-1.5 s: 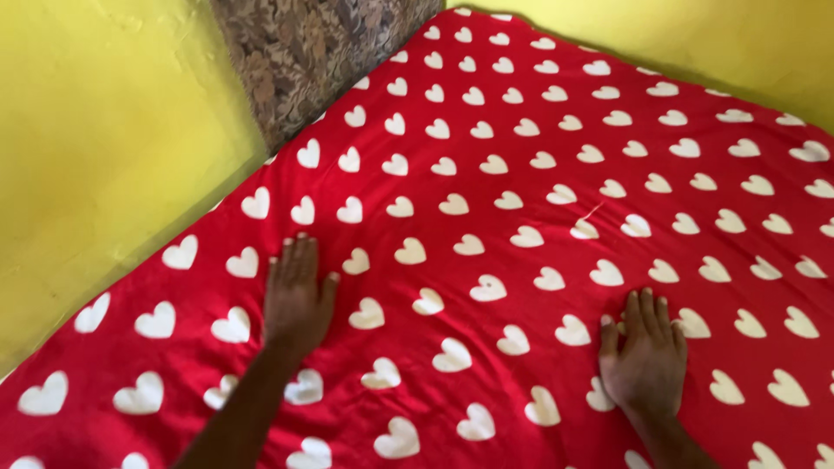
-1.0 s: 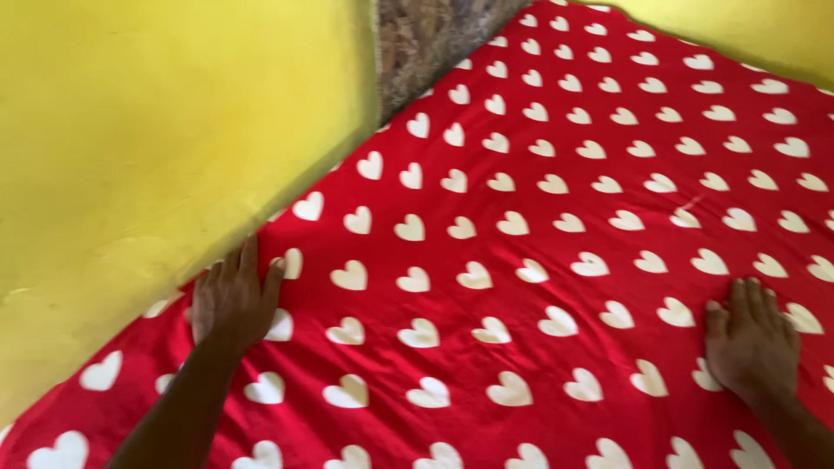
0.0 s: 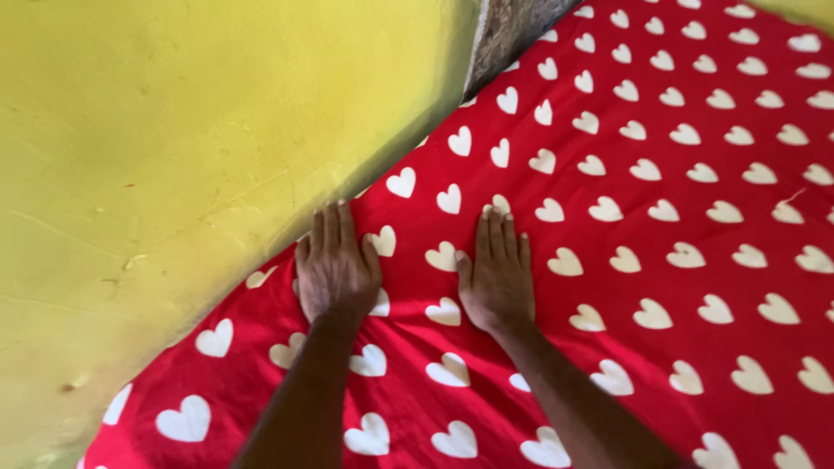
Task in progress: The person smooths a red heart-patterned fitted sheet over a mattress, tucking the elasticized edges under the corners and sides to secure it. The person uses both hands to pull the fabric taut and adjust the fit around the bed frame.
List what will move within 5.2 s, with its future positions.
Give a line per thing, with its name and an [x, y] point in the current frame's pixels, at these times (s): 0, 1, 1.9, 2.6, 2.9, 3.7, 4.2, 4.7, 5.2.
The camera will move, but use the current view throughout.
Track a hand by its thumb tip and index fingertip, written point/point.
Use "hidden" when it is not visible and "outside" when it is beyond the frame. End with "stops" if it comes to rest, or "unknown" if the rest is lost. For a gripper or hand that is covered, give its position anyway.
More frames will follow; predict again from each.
red heart-patterned sheet: [599, 267] [552, 272] [539, 329] [528, 416] [516, 412] [486, 448] outside outside outside
left hand: [364, 238]/[333, 205] [360, 235]/[336, 204] [228, 312]/[226, 320] [245, 396]/[227, 338] [243, 395]/[228, 339] [257, 377]/[238, 325] outside outside outside
right hand: [460, 252]/[489, 213] [444, 270]/[476, 239] [360, 360]/[390, 301] [361, 367]/[390, 314] [357, 370]/[392, 320] outside outside/[342, 438] outside/[343, 438] outside/[354, 434]

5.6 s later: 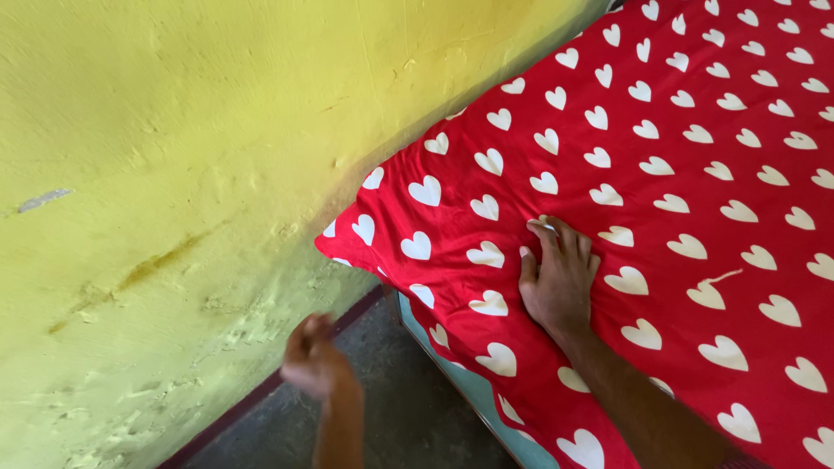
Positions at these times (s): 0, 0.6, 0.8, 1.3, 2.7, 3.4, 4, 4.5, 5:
red heart-patterned sheet: [658, 221] [658, 217] [666, 219] [662, 205] [646, 276] [718, 252] [729, 239] [732, 245] [743, 280]
thin pink mattress: hidden hidden hidden hidden hidden [549, 227] [556, 226] [557, 245] [532, 276]
left hand: [315, 329]/[309, 316] [459, 228]/[445, 188] [465, 232]/[454, 189] [457, 218]/[439, 172] [408, 225]/[417, 175] [494, 105]/[418, 39] [453, 103]/[443, 98] [467, 141]/[458, 136] [435, 221]/[465, 182]
right hand: [523, 256]/[533, 225] [514, 250]/[527, 220] [502, 275]/[519, 241] [470, 242]/[478, 196] [448, 294]/[467, 230] [627, 215]/[635, 179] [630, 207]/[641, 168] [566, 233]/[581, 196] [522, 275]/[541, 213]

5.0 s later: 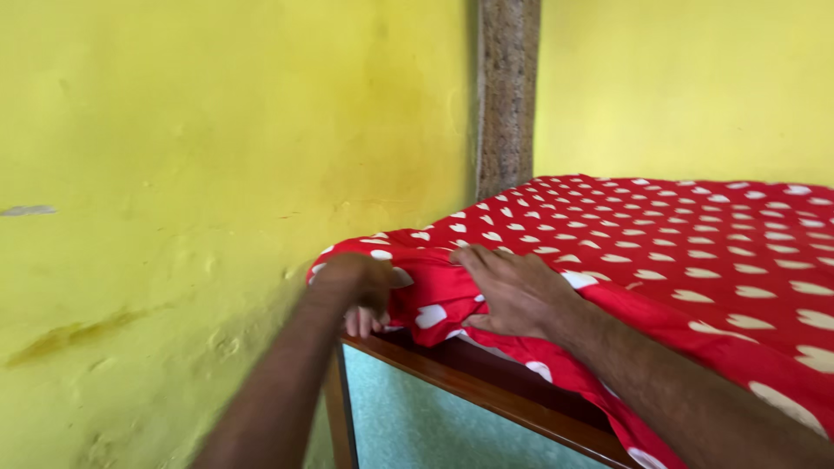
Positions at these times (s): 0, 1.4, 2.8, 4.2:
red heart-patterned sheet: [639, 261] [652, 273] [818, 290] outside
left hand: [376, 319]/[401, 291] [421, 284]/[411, 234] [540, 269]/[550, 228] [642, 314]/[610, 308]
right hand: [468, 327]/[459, 257] [476, 325]/[468, 250] [583, 350]/[566, 295] outside

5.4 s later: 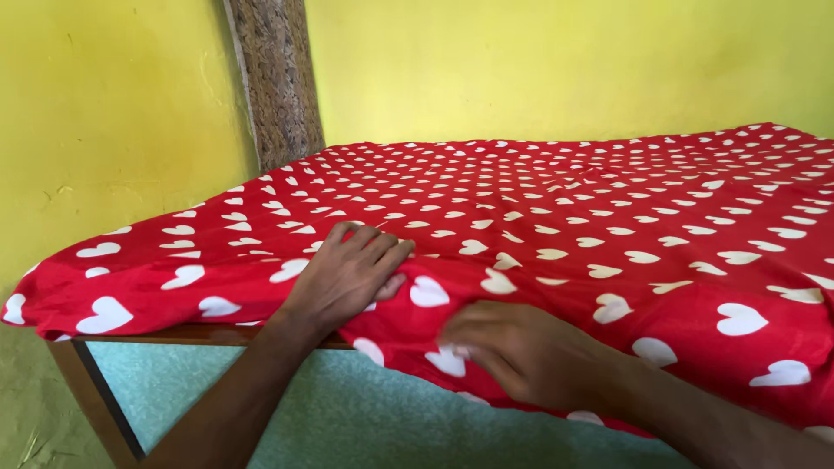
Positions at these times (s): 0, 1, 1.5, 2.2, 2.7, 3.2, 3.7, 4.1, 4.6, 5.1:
red heart-patterned sheet: [508, 234] [490, 199] [486, 195] [484, 218] [467, 199] [465, 205] [558, 211] [561, 214] [591, 202] [598, 221]
left hand: [403, 279]/[407, 244] [382, 284]/[421, 257] [403, 299]/[417, 299] [412, 310]/[399, 309] [322, 289]/[334, 311] [290, 297]/[285, 230] [298, 309]/[297, 235] [290, 316]/[295, 255] [573, 283]/[543, 213] [684, 350]/[664, 280]
right hand: [469, 356]/[448, 348] [486, 268]/[447, 265] [484, 271]/[452, 264] [443, 355]/[425, 318] [458, 299]/[459, 303] [483, 287]/[467, 321] [454, 340]/[426, 226] [483, 324]/[454, 266] [635, 262]/[627, 233] outside/[816, 339]

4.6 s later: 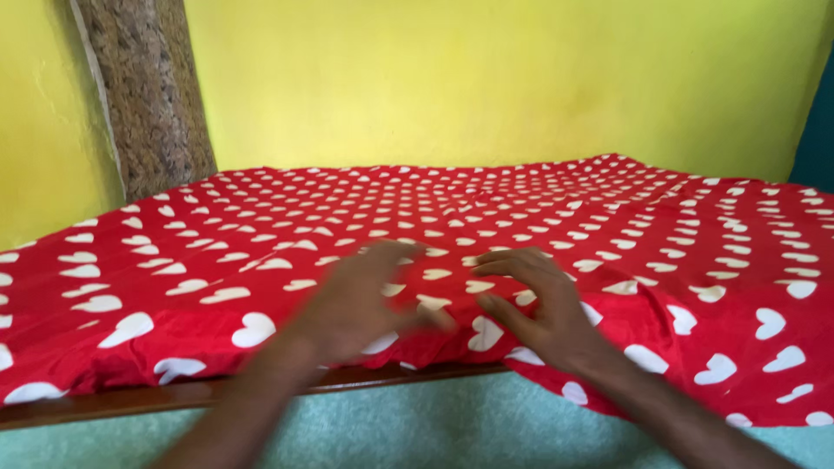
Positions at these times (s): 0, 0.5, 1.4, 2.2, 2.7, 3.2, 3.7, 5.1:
red heart-patterned sheet: [450, 248] [465, 260] [491, 260] [499, 243] [498, 248] [488, 252] [492, 248] [480, 242]
left hand: [431, 324]/[415, 255] [523, 377]/[511, 315] [495, 389]/[484, 311] [479, 264]/[464, 241] [483, 250]/[447, 252] [493, 345]/[478, 294] [455, 300]/[456, 247] [449, 310]/[453, 274]
right hand: [483, 302]/[481, 273] [648, 367]/[627, 352] [609, 423]/[613, 405] [568, 344]/[553, 340] [531, 340]/[504, 317] [532, 352]/[519, 353] [512, 320]/[525, 332] [524, 329]/[494, 255]

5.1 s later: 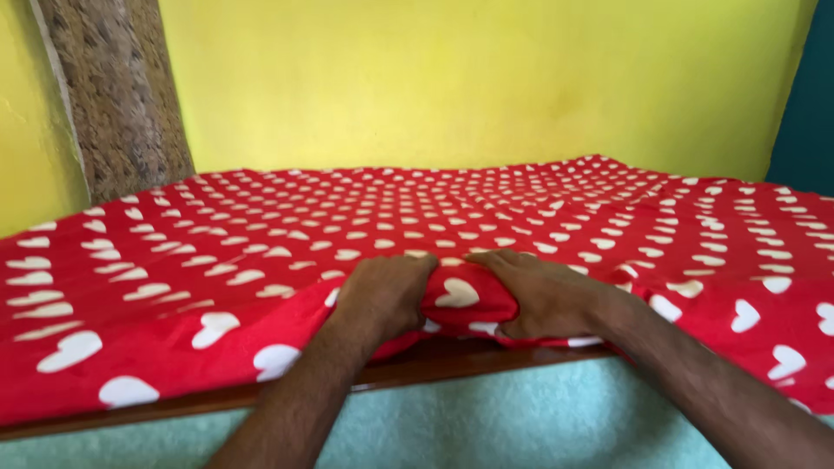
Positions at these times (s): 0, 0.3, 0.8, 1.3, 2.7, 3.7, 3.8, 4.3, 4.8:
red heart-patterned sheet: [450, 241] [451, 241] [469, 232] [487, 229] [428, 231] [310, 239] [306, 233] [287, 250] [239, 246]
left hand: [419, 313]/[423, 276] [417, 332]/[430, 285] [495, 283]/[469, 288] [501, 289]/[471, 285] [443, 276]/[417, 263] [191, 308]/[189, 291] [177, 300]/[186, 297] outside [76, 312]/[94, 315]
right hand: [495, 332]/[465, 255] [504, 333]/[488, 266] [543, 267]/[527, 255] [577, 297]/[582, 280] [517, 264]/[543, 247] [312, 249]/[330, 219] [222, 274]/[261, 240] [224, 318]/[248, 296] [191, 318]/[200, 304]

